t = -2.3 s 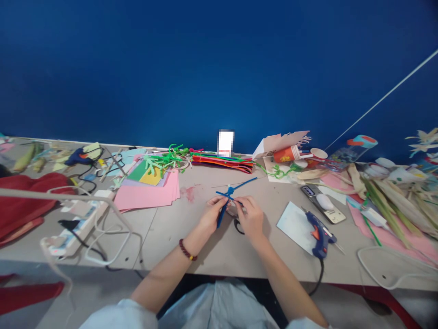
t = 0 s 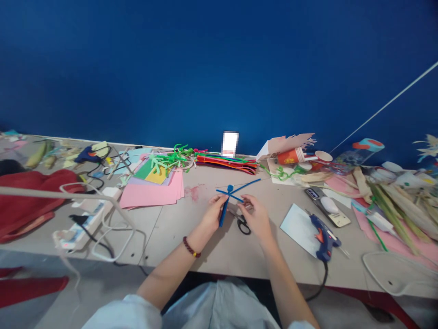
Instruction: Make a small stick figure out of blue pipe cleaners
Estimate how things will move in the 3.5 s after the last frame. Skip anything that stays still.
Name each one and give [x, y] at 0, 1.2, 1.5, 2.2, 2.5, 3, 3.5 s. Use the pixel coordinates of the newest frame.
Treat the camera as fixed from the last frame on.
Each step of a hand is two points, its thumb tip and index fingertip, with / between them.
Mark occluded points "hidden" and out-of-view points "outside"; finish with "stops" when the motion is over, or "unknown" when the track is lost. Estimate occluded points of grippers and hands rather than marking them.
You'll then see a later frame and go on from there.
right hand: [240, 204]/[240, 197] [241, 203]/[240, 204] [240, 203]/[238, 204] [242, 203]/[240, 204] [241, 204]/[240, 205] [252, 200]/[249, 196] [234, 206]/[234, 206]

